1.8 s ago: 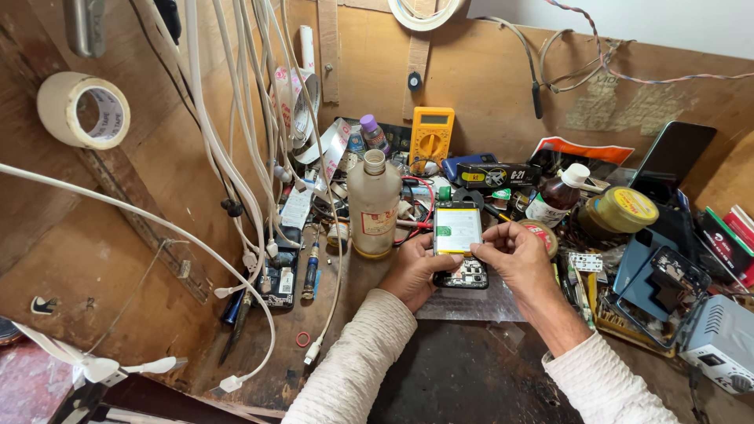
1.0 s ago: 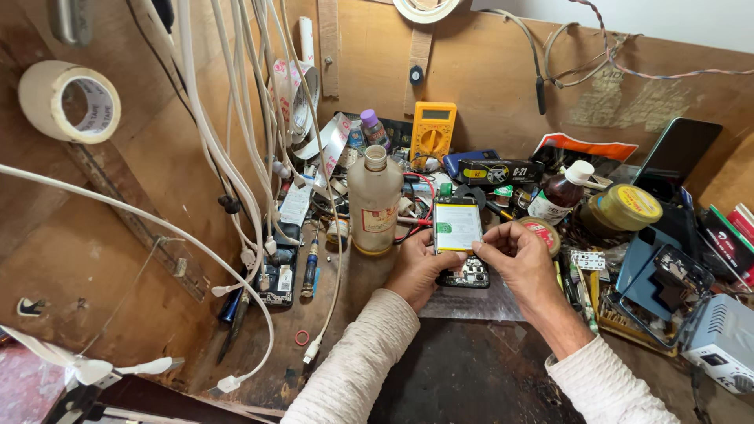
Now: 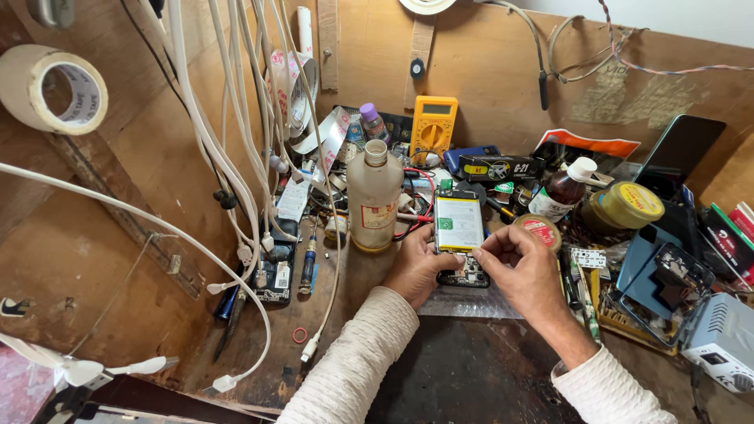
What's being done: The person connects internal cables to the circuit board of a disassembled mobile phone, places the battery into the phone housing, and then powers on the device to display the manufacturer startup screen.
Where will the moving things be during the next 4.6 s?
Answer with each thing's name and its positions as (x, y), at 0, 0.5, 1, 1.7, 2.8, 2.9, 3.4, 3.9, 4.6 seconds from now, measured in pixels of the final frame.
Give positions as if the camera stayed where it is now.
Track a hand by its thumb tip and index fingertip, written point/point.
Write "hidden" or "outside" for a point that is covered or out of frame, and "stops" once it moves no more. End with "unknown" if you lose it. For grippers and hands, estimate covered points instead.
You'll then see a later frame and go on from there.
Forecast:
left hand: (462, 261)/(458, 228) (463, 261)/(458, 232) (465, 261)/(459, 237) (467, 261)/(462, 238) (464, 268)/(463, 239) (463, 269)/(462, 239) (464, 271)/(464, 238) (463, 266)/(463, 244) (465, 264)/(465, 246)
right hand: (478, 255)/(486, 250) (475, 255)/(485, 254) (476, 257)/(485, 257) (478, 260)/(486, 256) (483, 260)/(489, 258) (483, 260)/(489, 258) (474, 262)/(487, 262) stops

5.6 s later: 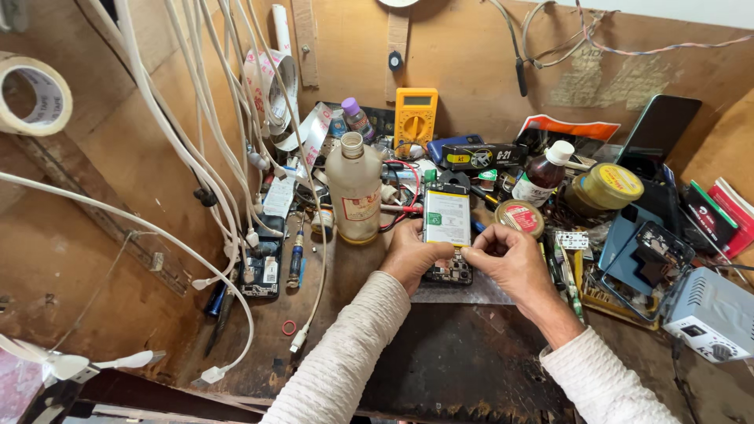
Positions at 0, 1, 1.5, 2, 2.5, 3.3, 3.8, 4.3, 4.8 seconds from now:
right hand: (466, 252)/(476, 255) (478, 270)/(477, 252) (463, 277)/(457, 253) (467, 279)/(461, 250) (460, 276)/(457, 250) (456, 278)/(448, 253) (447, 282)/(441, 246) (466, 271)/(464, 249) (453, 280)/(449, 254)

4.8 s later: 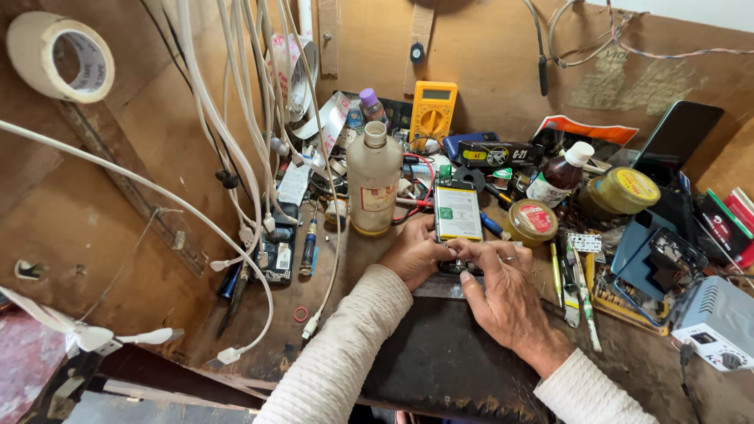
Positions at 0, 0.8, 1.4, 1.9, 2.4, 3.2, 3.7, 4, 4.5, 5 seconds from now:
left hand: (455, 255)/(462, 226) (462, 251)/(460, 216) (462, 247)/(459, 222) (463, 245)/(459, 224) (461, 246)/(458, 223) (457, 249)/(457, 219) (456, 245)/(458, 221) (455, 246)/(458, 223) (454, 228)/(460, 216) (429, 197)/(460, 203)
right hand: (465, 277)/(462, 251) (478, 239)/(497, 235) (473, 243)/(497, 238) (472, 246)/(497, 239) (474, 248)/(496, 240) (473, 244)/(494, 236) (468, 248)/(495, 239) (466, 246)/(493, 236) (488, 234)/(501, 235) (485, 252)/(501, 239)

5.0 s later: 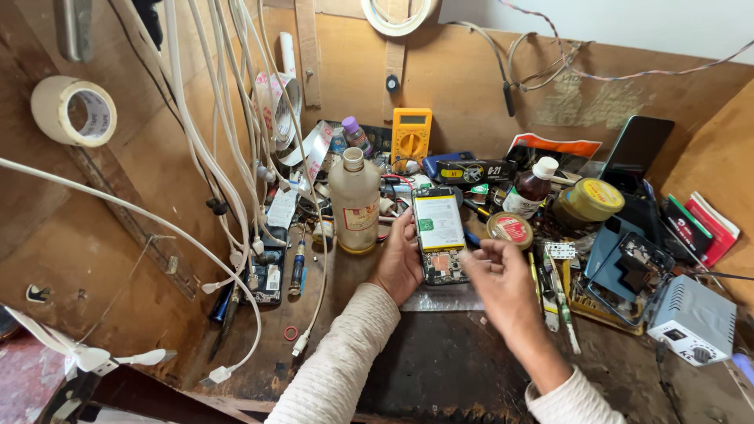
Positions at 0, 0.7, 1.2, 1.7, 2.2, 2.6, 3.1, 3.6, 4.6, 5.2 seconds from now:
disassembled mobile phone: (441, 236) (456, 232) (445, 242) (456, 242) (437, 275) (439, 273) (445, 270) (444, 267) (448, 273) (447, 273)
white phone battery with yellow edges: (438, 223) (444, 223) (429, 237) (448, 240) (425, 279) (430, 278) (435, 273) (434, 271) (441, 280) (440, 278)
small yellow screwdriver: (567, 280) (567, 280) (567, 280) (567, 280) (567, 280) (567, 280) (567, 280) (567, 280) hidden (569, 237)
left hand: (407, 209)/(439, 214) (399, 204)/(446, 213) (384, 218)/(421, 217) (387, 200)/(439, 221) (432, 298)/(414, 262) (430, 315)/(411, 260) (428, 303)/(420, 247) (430, 298)/(419, 260) (444, 309)/(424, 262) (444, 308)/(423, 266)
right hand: (462, 258)/(478, 246) (463, 278)/(509, 226) (515, 256)/(500, 254) (512, 253)/(506, 244) (489, 262)/(480, 255) (485, 263)/(478, 256) (489, 260)/(482, 256) (495, 274)/(498, 264) (530, 275)/(542, 282) (563, 234)/(572, 234)

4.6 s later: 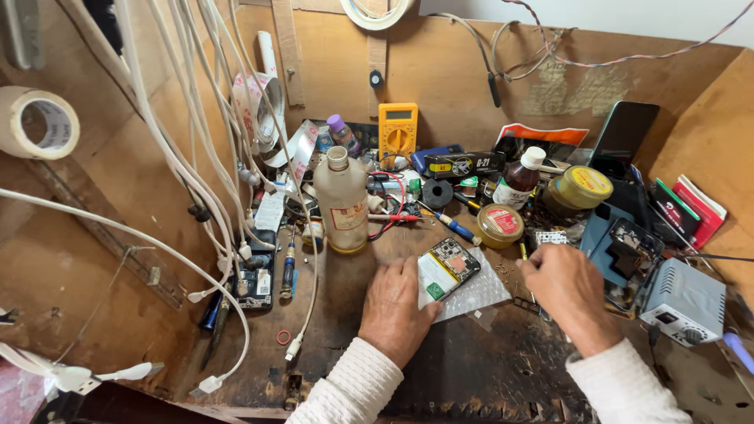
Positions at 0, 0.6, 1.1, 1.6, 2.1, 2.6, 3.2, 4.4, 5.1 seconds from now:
small yellow screwdriver: hidden (556, 229) (488, 220) (472, 226) (465, 225) (464, 226) (465, 226) (466, 225) (476, 237)
left hand: (436, 308)/(413, 262) (436, 308)/(412, 266) (435, 309)/(413, 272) (433, 309)/(412, 274) (433, 309)/(412, 276) (431, 308)/(412, 278) (432, 308)/(411, 279) (435, 312)/(403, 246) (435, 311)/(404, 249)
right hand: (520, 269)/(533, 276) (551, 227)/(560, 226) (480, 226)/(508, 188) (469, 230)/(491, 193) (458, 232)/(471, 195) (466, 221)/(471, 190) (469, 211)/(473, 188) (469, 219)/(476, 186) (461, 256)/(469, 247)

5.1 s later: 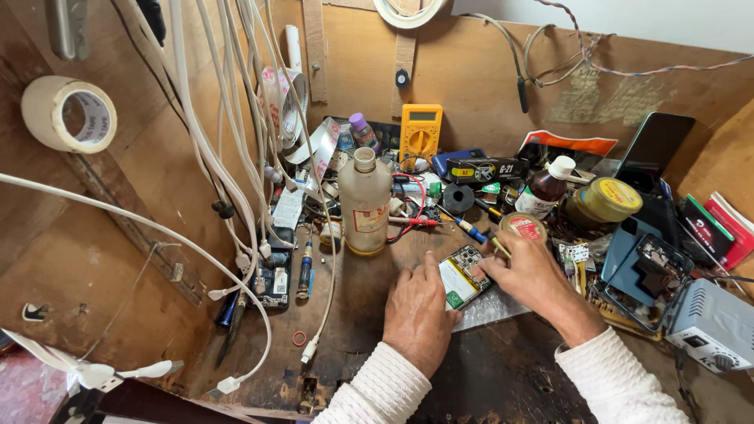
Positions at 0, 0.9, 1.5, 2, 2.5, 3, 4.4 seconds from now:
small yellow screwdriver: (501, 246) (480, 247) (503, 238) (513, 215) (508, 233) (500, 238) (493, 237)
right hand: (484, 265)/(492, 255) (478, 262)/(486, 255) (485, 264)/(487, 253) (508, 219)/(499, 216) (502, 231)/(529, 199) (496, 235)/(520, 203) (499, 226)/(509, 197)

